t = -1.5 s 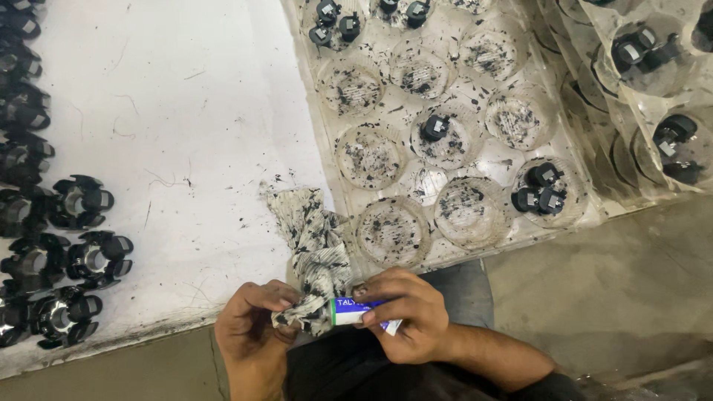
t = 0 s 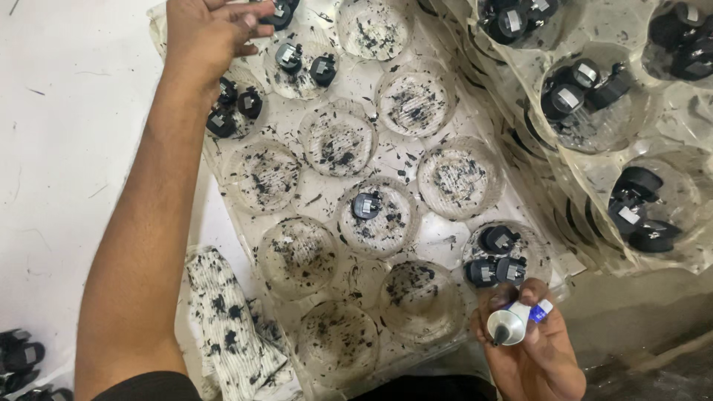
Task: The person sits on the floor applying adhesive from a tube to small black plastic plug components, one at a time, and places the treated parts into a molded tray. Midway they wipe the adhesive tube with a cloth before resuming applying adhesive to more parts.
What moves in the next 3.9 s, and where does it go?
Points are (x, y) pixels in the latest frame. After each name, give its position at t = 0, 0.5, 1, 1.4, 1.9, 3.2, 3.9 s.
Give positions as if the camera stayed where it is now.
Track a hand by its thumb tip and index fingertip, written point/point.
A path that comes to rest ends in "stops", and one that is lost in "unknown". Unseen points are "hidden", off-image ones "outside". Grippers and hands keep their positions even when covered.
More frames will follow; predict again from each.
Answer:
white and blue adhesive tube: (515, 322) (496, 318) (501, 334) (466, 388) outside outside outside
small black plastic plug: hidden hidden hidden (255, 382) outside outside outside
right hand: (534, 327)/(525, 296) (517, 325)/(508, 294) (511, 355)/(516, 317) outside/(491, 381) outside outside outside

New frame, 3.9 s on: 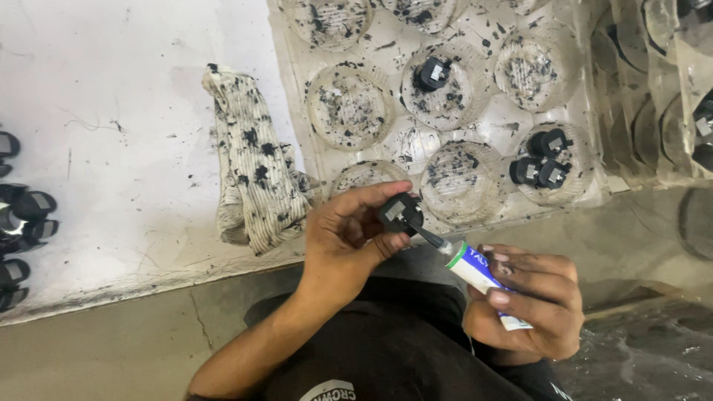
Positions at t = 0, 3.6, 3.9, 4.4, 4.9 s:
white and blue adhesive tube: (479, 275) (532, 182) (531, 200) (471, 237) (451, 275)
small black plastic plug: hidden hidden outside (293, 230) (297, 239)
left hand: (407, 238)/(402, 191) outside outside (293, 239)/(290, 198) (297, 249)/(292, 216)
right hand: (469, 298)/(505, 289) (530, 192)/(557, 190) (531, 208)/(556, 213) (466, 251)/(500, 248) (451, 287)/(479, 287)

